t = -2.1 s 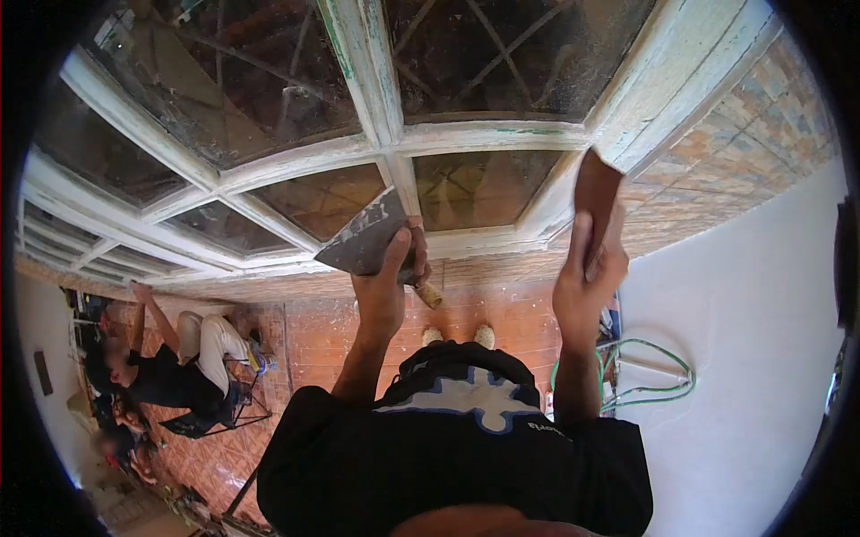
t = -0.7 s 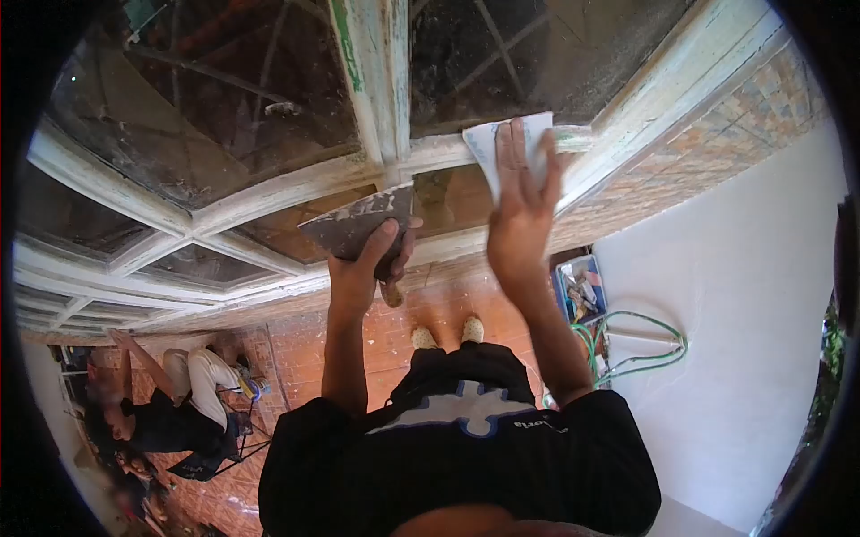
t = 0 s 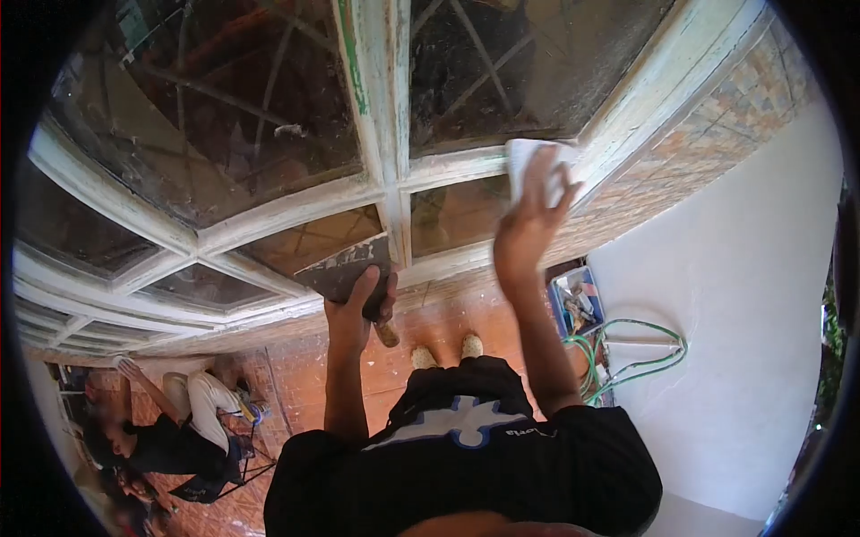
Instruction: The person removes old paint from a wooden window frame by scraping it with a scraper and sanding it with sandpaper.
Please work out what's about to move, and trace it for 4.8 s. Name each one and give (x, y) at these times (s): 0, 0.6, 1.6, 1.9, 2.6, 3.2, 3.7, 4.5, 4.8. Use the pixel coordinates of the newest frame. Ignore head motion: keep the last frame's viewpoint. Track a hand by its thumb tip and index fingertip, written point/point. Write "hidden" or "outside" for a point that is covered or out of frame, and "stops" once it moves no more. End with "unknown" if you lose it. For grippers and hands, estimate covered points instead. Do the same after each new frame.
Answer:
metal scraper with wooden handle: (357, 277) (373, 280) (378, 285) (389, 276) (375, 300) (379, 308) (383, 311) (383, 321) (375, 335)
red-brown sandpaper with white backing: (540, 170) (499, 168) (525, 166) (478, 184) (550, 170) (513, 175) (533, 166) (487, 176) (530, 193)
left hand: (369, 266)/(386, 267) (387, 268)/(404, 268) (392, 274)/(409, 275) (405, 267)/(421, 269) (386, 287)/(402, 289) (392, 300)/(408, 299) (395, 303)/(411, 304) (396, 313)/(414, 312) (389, 327)/(405, 323)
right hand: (528, 200)/(534, 146) (498, 208)/(492, 149) (510, 204)/(515, 145) (505, 208)/(496, 163) (524, 189)/(534, 152) (506, 208)/(505, 153) (519, 198)/(525, 147) (497, 212)/(479, 157) (513, 210)/(518, 174)

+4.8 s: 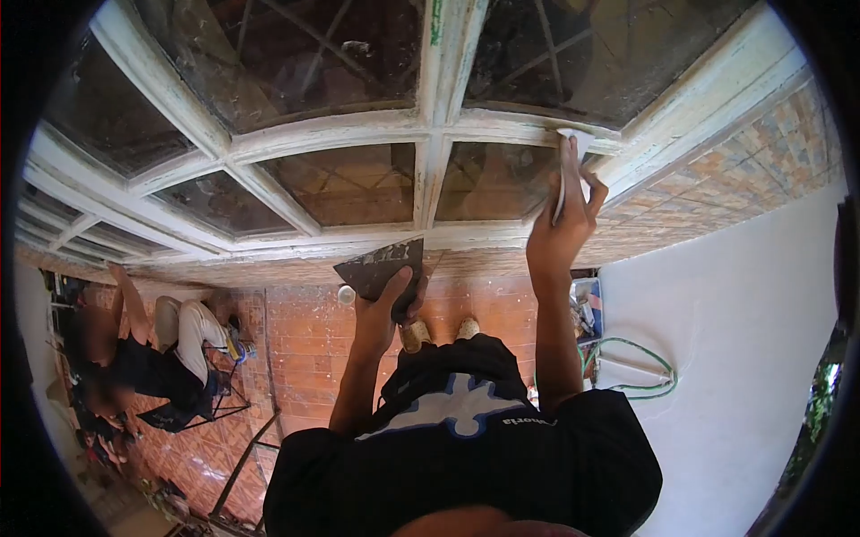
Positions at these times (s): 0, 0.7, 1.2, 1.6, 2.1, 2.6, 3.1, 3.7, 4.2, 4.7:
metal scraper with wooden handle: (387, 275) (379, 276) (380, 312) (384, 309) (426, 286) (445, 277) (436, 266) stops
red-brown sandpaper with white backing: (570, 168) (461, 278) (453, 327) (448, 313) (493, 284) (506, 227) (484, 237) (464, 244) (491, 237) (501, 234)
left hand: (404, 269)/(419, 271) (422, 275)/(419, 262) (415, 323)/(406, 314) (415, 309)/(410, 304) (448, 280)/(446, 278) (456, 288)/(453, 286) (440, 280)/(443, 272) stops
right hand: (550, 181)/(562, 147) (477, 281)/(464, 271) (511, 329)/(449, 321) (465, 341)/(442, 327) (499, 279)/(492, 278) (503, 243)/(503, 222) (482, 243)/(479, 231) (462, 249)/(452, 238) (485, 241)/(490, 230) (495, 238)/(496, 227)

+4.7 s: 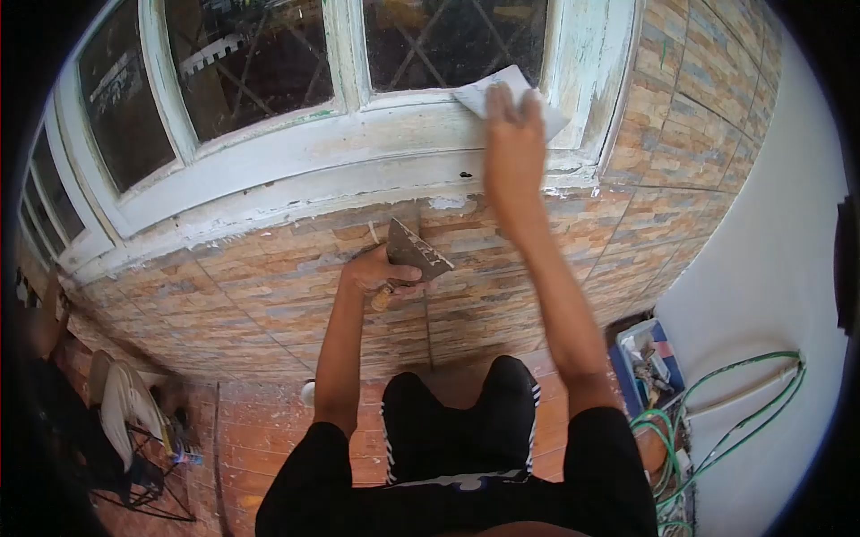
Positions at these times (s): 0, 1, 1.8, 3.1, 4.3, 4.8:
metal scraper with wooden handle: (410, 256) (348, 296) (332, 267) (301, 333) (316, 328) (320, 316)
red-brown sandpaper with white backing: (509, 103) (500, 93) (485, 104) (461, 115) (458, 110) (435, 112)
left hand: (413, 277)/(427, 273) (369, 296)/(383, 313) (363, 244)/(386, 275) (322, 315)/(351, 347) (341, 317)/(368, 345) (343, 299)/(376, 327)
right hand: (503, 121)/(494, 88) (491, 131)/(469, 81) (499, 133)/(468, 88) (477, 152)/(448, 96) (474, 144)/(453, 91) (450, 137)/(448, 89)

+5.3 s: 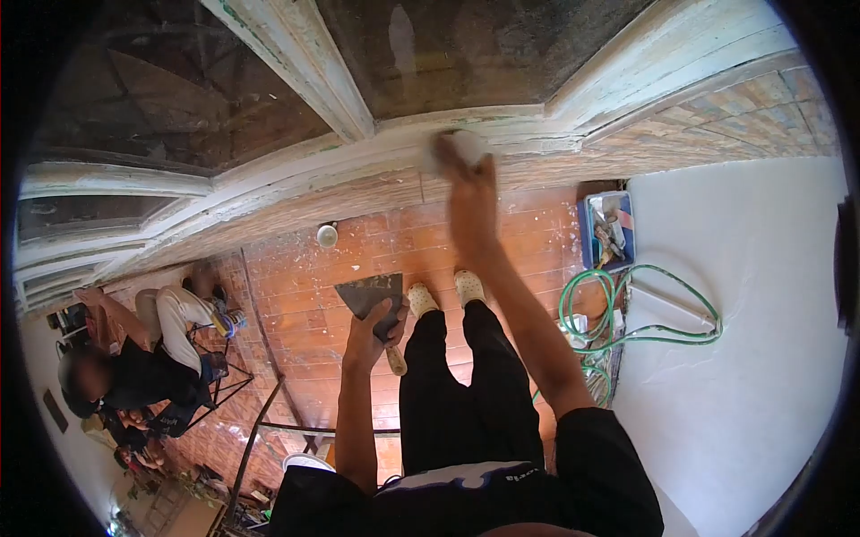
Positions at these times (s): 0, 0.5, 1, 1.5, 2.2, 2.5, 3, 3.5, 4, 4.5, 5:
metal scraper with wooden handle: (375, 305) (380, 299) (394, 294) (404, 296) (483, 155) (468, 157) (467, 160) (464, 152) (463, 155) (456, 160) (476, 151)
red-brown sandpaper with white backing: (456, 152) (478, 311) (493, 305) (502, 312) (516, 298) (526, 289) (515, 287) (525, 281) (525, 281) (505, 284) (515, 281)
left hand: (385, 299)/(400, 300) (391, 291)/(402, 296) (403, 283)/(415, 285) (399, 292)/(410, 280) (488, 153)/(459, 169) (478, 161)/(449, 170) (477, 156)/(446, 166) (474, 148)/(442, 150) (482, 152)/(453, 162) (464, 161)/(435, 174) (479, 152)/(449, 164)
right hand: (473, 179)/(463, 136) (477, 306)/(480, 303) (494, 302)/(494, 307) (503, 308)/(503, 315) (519, 294)/(519, 299) (527, 285)/(526, 295) (516, 284)/(517, 295) (527, 277)/(528, 290) (528, 277)/(526, 285) (508, 281)/(506, 287) (518, 278)/(514, 287)

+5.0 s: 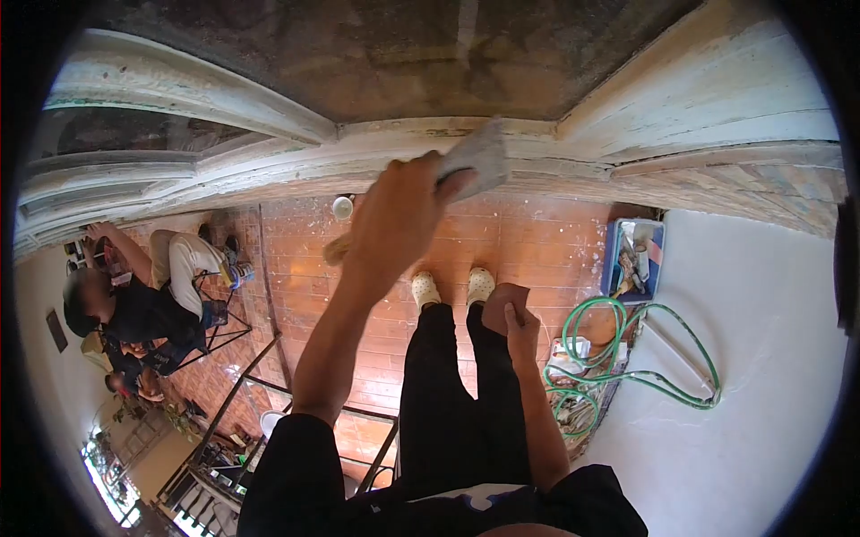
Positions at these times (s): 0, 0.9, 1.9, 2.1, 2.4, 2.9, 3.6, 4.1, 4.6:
metal scraper with wooden handle: (458, 170) (470, 169) (446, 175) (443, 179) (443, 178) (429, 189) (460, 180) (482, 168) (472, 170)
red-brown sandpaper with white backing: (505, 307) (492, 304) (496, 305) (490, 303) (483, 307) (492, 300) (489, 300) stops
left hand: (459, 173)/(426, 181) (470, 173)/(438, 176) (457, 179)/(424, 190) (450, 184)/(417, 191) (454, 183)/(422, 189) (434, 195)/(416, 205) (465, 190)/(440, 193) (493, 171)/(458, 179) (484, 175)/(447, 183)
right hand: (508, 305)/(504, 312) (493, 301)/(491, 310) (501, 299)/(500, 315) (492, 299)/(491, 312) (488, 303)/(488, 316) (495, 297)/(494, 304) (491, 296)/(491, 304) stops

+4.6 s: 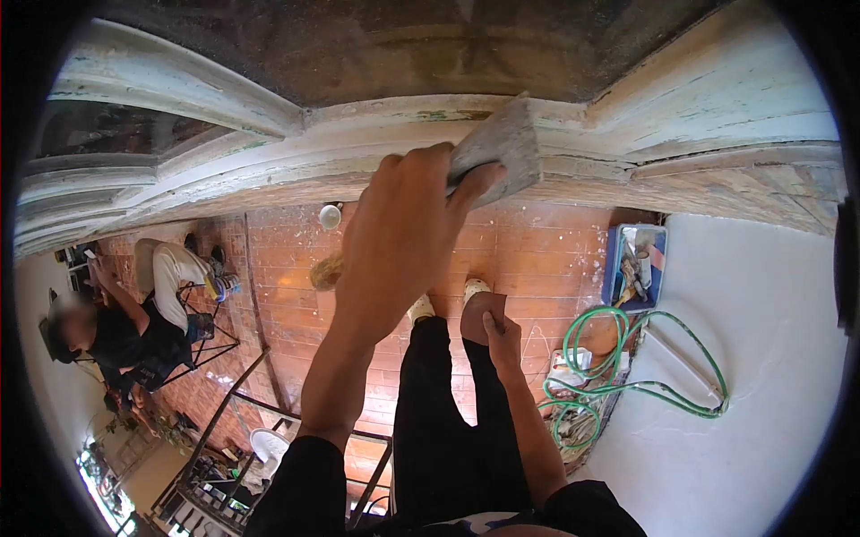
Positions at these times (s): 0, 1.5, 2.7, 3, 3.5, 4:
metal scraper with wooden handle: (477, 166) (469, 170) (501, 213) (371, 329) (319, 329) (315, 331)
red-brown sandpaper with white backing: (482, 317) (483, 312) (504, 302) (521, 226) (408, 133) (418, 133)
left hand: (493, 172)/(443, 183) (496, 175)/(446, 185) (503, 221)/(464, 229) (374, 322)/(375, 342) (318, 324)/(326, 340) (317, 327)/(323, 344)
right hand: (486, 314)/(485, 319) (489, 309)/(486, 315) (511, 304)/(504, 303) (492, 220)/(502, 155) (410, 201)/(369, 119) (422, 185)/(390, 119)

